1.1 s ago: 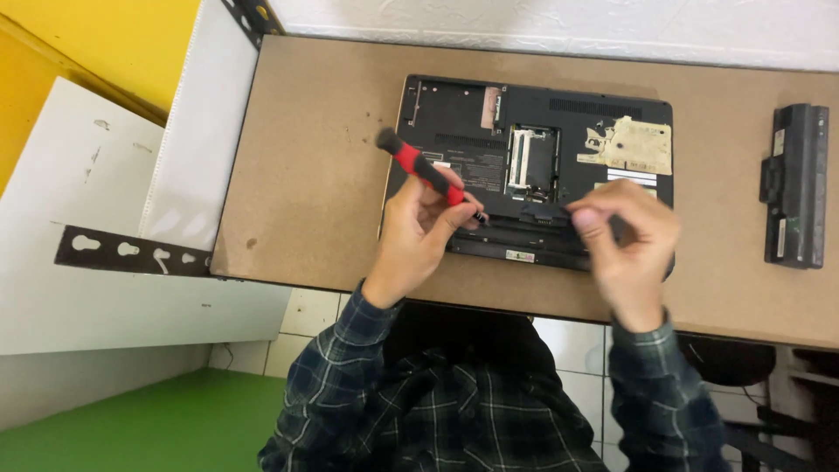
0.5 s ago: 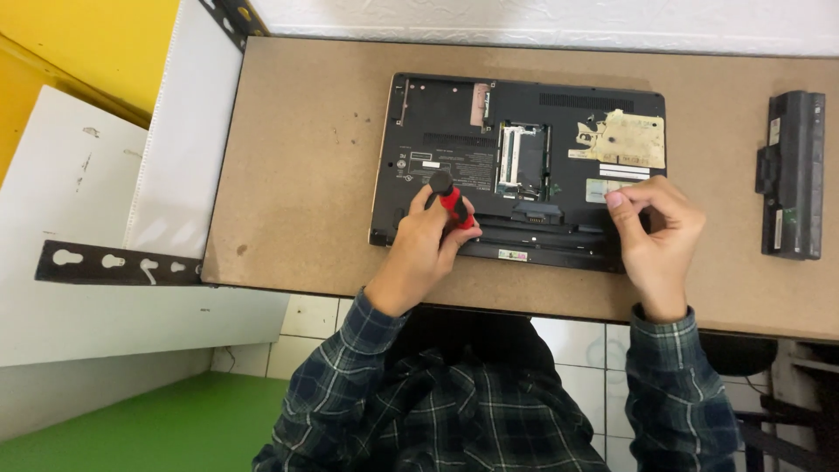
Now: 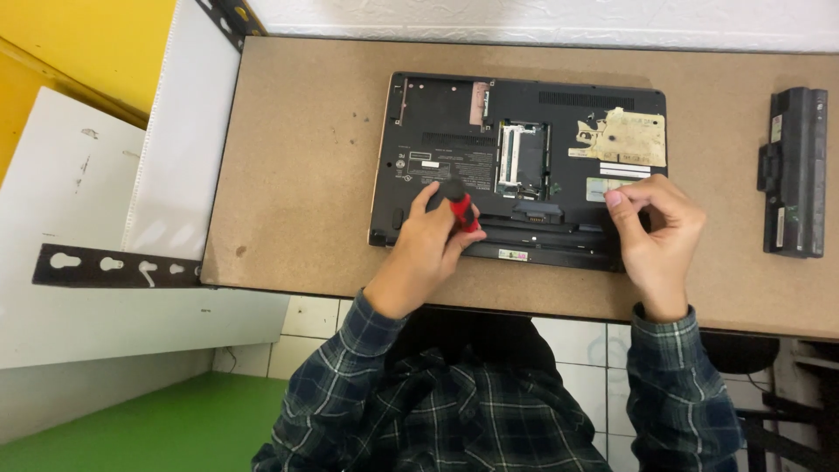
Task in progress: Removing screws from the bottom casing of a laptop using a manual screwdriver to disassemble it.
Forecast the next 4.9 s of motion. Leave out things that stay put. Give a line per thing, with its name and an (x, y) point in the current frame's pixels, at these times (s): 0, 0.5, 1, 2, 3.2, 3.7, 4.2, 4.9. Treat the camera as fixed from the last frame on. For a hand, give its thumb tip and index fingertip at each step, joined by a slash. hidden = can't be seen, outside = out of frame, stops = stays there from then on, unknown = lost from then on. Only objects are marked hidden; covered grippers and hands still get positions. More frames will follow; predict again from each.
red and black screwdriver: (461, 208) (488, 212) (486, 212) (487, 201) (491, 198) (480, 203) (488, 199) (474, 207)
left hand: (481, 233)/(472, 223) (498, 238)/(487, 223) (496, 233)/(482, 229) (499, 225)/(477, 212) (499, 224)/(504, 194) (500, 241)/(489, 204) (497, 216)/(497, 204) (496, 226)/(470, 213)
right hand: (609, 189)/(608, 201) (473, 212)/(475, 188) (465, 219)/(462, 179) (482, 187)/(460, 152) (496, 185)/(475, 151) (486, 194)/(463, 171) (488, 193)/(467, 146) (458, 217)/(473, 142)

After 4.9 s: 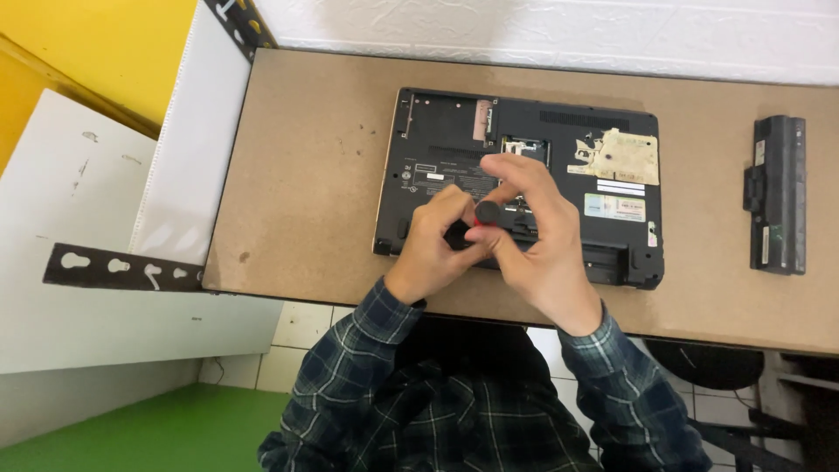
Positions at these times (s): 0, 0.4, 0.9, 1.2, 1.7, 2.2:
red and black screwdriver: (481, 222) (485, 223) (456, 228) (455, 242) (498, 210) (547, 192)
left hand: (500, 241)/(476, 227) (503, 241)/(475, 232) (500, 236)/(452, 235) (496, 226)/(486, 237) (502, 238)/(472, 235) (499, 244)/(495, 215)
right hand: (468, 231)/(485, 160) (471, 232)/(493, 158) (464, 221)/(476, 171) (428, 251)/(452, 177) (505, 192)/(501, 182) (585, 167)/(581, 155)

